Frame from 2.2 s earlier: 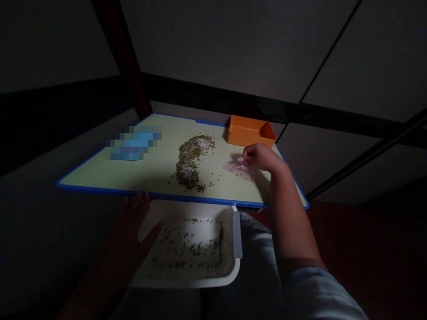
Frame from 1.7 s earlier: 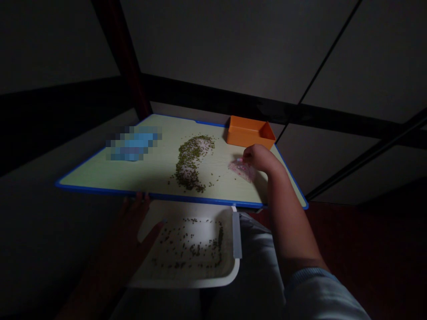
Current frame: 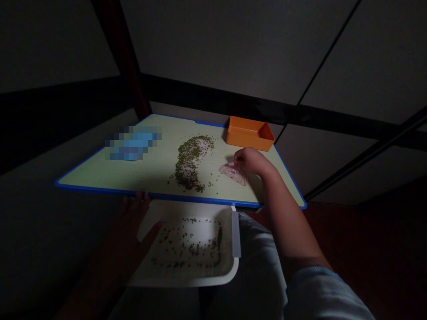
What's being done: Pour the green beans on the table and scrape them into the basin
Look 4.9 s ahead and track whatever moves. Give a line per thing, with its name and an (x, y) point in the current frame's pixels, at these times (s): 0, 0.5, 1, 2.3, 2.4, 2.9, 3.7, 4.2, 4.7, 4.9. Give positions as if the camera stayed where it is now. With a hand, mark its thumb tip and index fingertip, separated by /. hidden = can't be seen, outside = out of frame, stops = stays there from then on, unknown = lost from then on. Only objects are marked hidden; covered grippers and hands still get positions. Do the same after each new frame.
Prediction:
pink transparent protractor: (233, 173) (223, 178) (236, 183) (232, 183) (231, 186) (228, 191) (228, 185) stops
right hand: (233, 164)/(237, 167) (220, 168)/(225, 171) (234, 173)/(233, 177) (231, 175)/(233, 179) (229, 178)/(231, 181) (221, 185)/(228, 185) (225, 177)/(230, 180) (225, 174)/(230, 178) (224, 178)/(228, 182) (223, 179)/(228, 182)

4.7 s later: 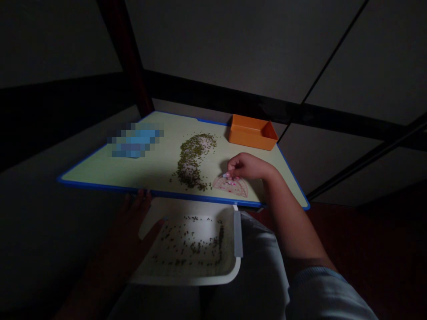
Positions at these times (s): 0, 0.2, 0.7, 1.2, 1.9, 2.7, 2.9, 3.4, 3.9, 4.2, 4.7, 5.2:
pink transparent protractor: (230, 185) (230, 186) (229, 187) (229, 186) (228, 184) (235, 171) (236, 169) (214, 171) (223, 182) (226, 181) (232, 183) (229, 183)
right hand: (226, 177)/(231, 181) (225, 178)/(230, 181) (225, 179)/(230, 182) (226, 176)/(230, 180) (225, 175)/(230, 179) (236, 161)/(239, 164) (236, 159)/(239, 161) (213, 162)/(216, 165) (217, 172)/(221, 175) (222, 172)/(225, 175) (227, 176)/(231, 179) (224, 174)/(229, 179)

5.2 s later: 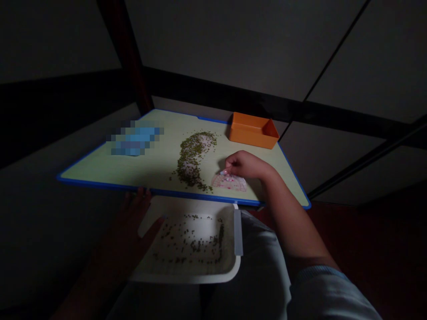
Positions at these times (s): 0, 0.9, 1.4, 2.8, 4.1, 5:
right hand: (224, 173)/(229, 177) (221, 178)/(228, 180) (221, 182)/(228, 183) (215, 180)/(225, 182) (218, 177)/(226, 179) (220, 181)/(227, 182)

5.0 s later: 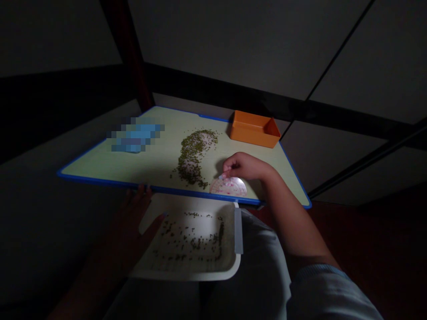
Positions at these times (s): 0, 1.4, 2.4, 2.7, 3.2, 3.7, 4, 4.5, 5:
pink transparent protractor: (228, 186) (223, 181) (221, 170) (226, 174) (240, 181) (239, 178) (239, 175) (232, 176) (239, 183)
right hand: (221, 180)/(228, 181) (219, 171)/(225, 174) (218, 160)/(224, 164) (223, 162)/(230, 167) (235, 175)/(238, 175) (238, 170)/(238, 173) (237, 165)/(238, 169) (229, 167)/(233, 170) (233, 177)/(237, 177)

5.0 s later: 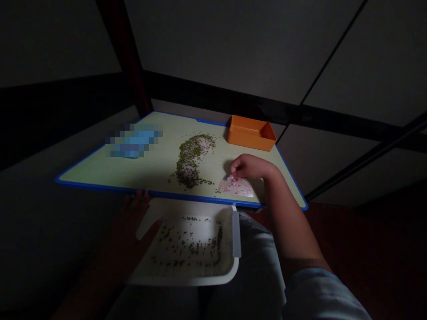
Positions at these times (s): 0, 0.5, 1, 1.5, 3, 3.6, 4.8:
pink transparent protractor: (236, 187) (235, 190) (237, 186) (231, 183) (226, 193) (233, 182) (220, 176)
right hand: (230, 180)/(234, 181) (230, 184)/(234, 184) (233, 180)/(237, 182) (230, 175)/(232, 178) (221, 185)/(228, 186) (231, 174)/(235, 178) (217, 167)/(222, 171)

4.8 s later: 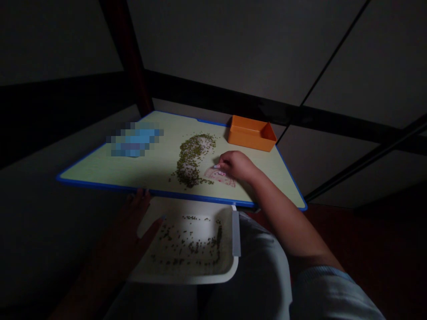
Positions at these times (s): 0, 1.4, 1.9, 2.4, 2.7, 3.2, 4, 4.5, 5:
pink transparent protractor: (220, 175) (230, 182) (232, 183) (229, 182) (229, 182) (228, 187) (222, 192) (230, 186) (227, 187)
right hand: (217, 166)/(222, 171) (228, 174)/(230, 177) (227, 174)/(231, 178) (227, 174)/(229, 177) (224, 175)/(228, 179) (223, 180)/(230, 182) (216, 184)/(222, 186) (228, 177)/(232, 180) (223, 180)/(229, 183)

